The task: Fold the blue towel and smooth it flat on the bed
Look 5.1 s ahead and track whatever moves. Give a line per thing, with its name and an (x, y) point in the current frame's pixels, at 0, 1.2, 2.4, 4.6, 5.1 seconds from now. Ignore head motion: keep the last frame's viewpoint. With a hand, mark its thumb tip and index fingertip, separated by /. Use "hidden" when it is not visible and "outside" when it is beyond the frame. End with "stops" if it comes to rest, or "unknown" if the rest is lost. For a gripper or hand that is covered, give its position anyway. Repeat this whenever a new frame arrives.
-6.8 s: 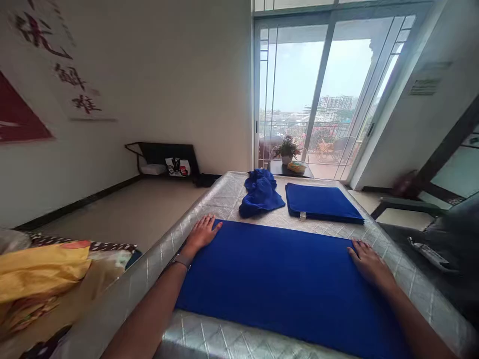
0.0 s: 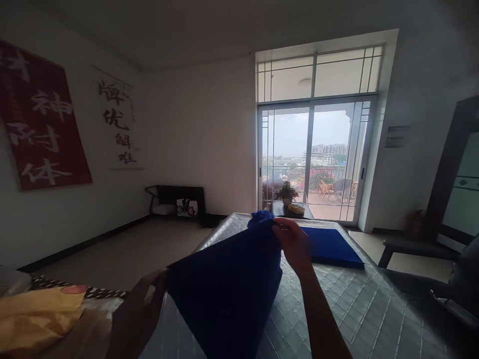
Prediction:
blue towel: (232, 287) (276, 284) (308, 299) (290, 269) (281, 317)
right hand: (273, 227)/(271, 220) (349, 233)/(351, 229) (317, 225)/(320, 224) unknown

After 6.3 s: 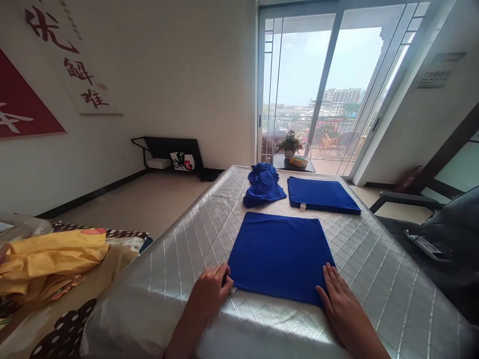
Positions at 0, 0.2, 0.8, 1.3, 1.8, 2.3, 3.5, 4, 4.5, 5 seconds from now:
left hand: (224, 276)/(229, 279) (225, 270)/(231, 271) (325, 299)/(322, 266) (249, 276)/(243, 250) (251, 274)/(242, 250) (250, 274)/(241, 248) (255, 247)/(246, 230) (253, 247)/(243, 230) (256, 241)/(246, 227) (319, 232)/(310, 221)
right hand: (316, 288)/(322, 268) (315, 288)/(321, 268) (318, 290)/(318, 270) (317, 294)/(320, 271) (320, 291)/(319, 272) (312, 254)/(318, 241) (312, 256)/(317, 241) (306, 228)/(310, 219) (307, 228)/(311, 219) unknown

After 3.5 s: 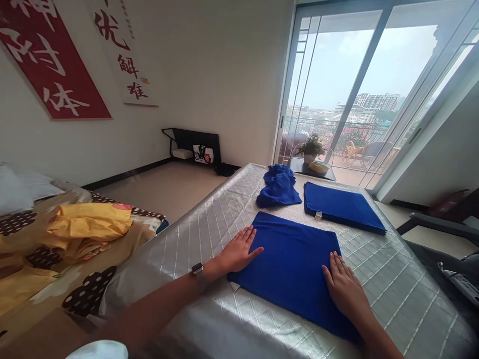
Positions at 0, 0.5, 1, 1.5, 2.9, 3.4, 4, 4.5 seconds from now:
left hand: (264, 249)/(257, 230) (262, 248)/(254, 229) (266, 243)/(257, 227) (335, 246)/(326, 233) (272, 221)/(267, 213) (272, 222)/(267, 213) (267, 217)/(266, 211) (267, 218)/(266, 211)
right hand: (324, 270)/(331, 255) (320, 239)/(326, 230) (322, 239)/(327, 231) unknown

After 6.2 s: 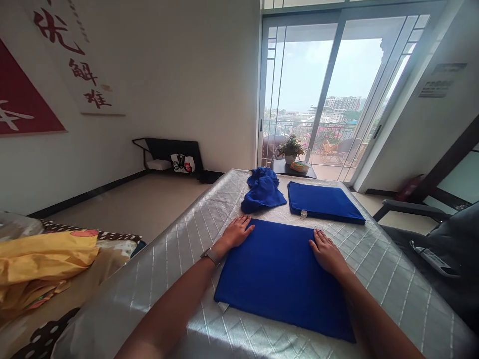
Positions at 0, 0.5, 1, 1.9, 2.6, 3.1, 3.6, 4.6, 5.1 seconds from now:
blue towel: (280, 271) (280, 271) (280, 271) (280, 271) (280, 271) (279, 268) (281, 267) (285, 260) (286, 249)
right hand: (311, 241)/(314, 231) (311, 241)/(314, 231) (310, 241)/(314, 231) (315, 246)/(313, 232) (312, 242)/(314, 231) (321, 237)/(322, 229) (318, 233)/(320, 226) (337, 221)/(336, 220) unknown

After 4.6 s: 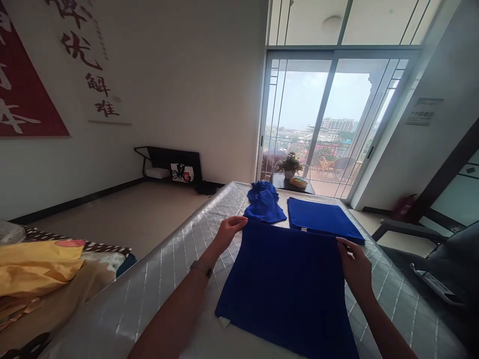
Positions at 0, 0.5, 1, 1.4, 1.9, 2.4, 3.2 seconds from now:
blue towel: (288, 282) (293, 273) (286, 288) (279, 291) (287, 258) (301, 304) (281, 295)
left hand: (249, 221)/(248, 220) (191, 215)/(190, 215) (244, 218)/(241, 216) (245, 229)/(247, 228) (224, 205)/(227, 202) (227, 206)/(225, 200) (247, 234)/(249, 233)

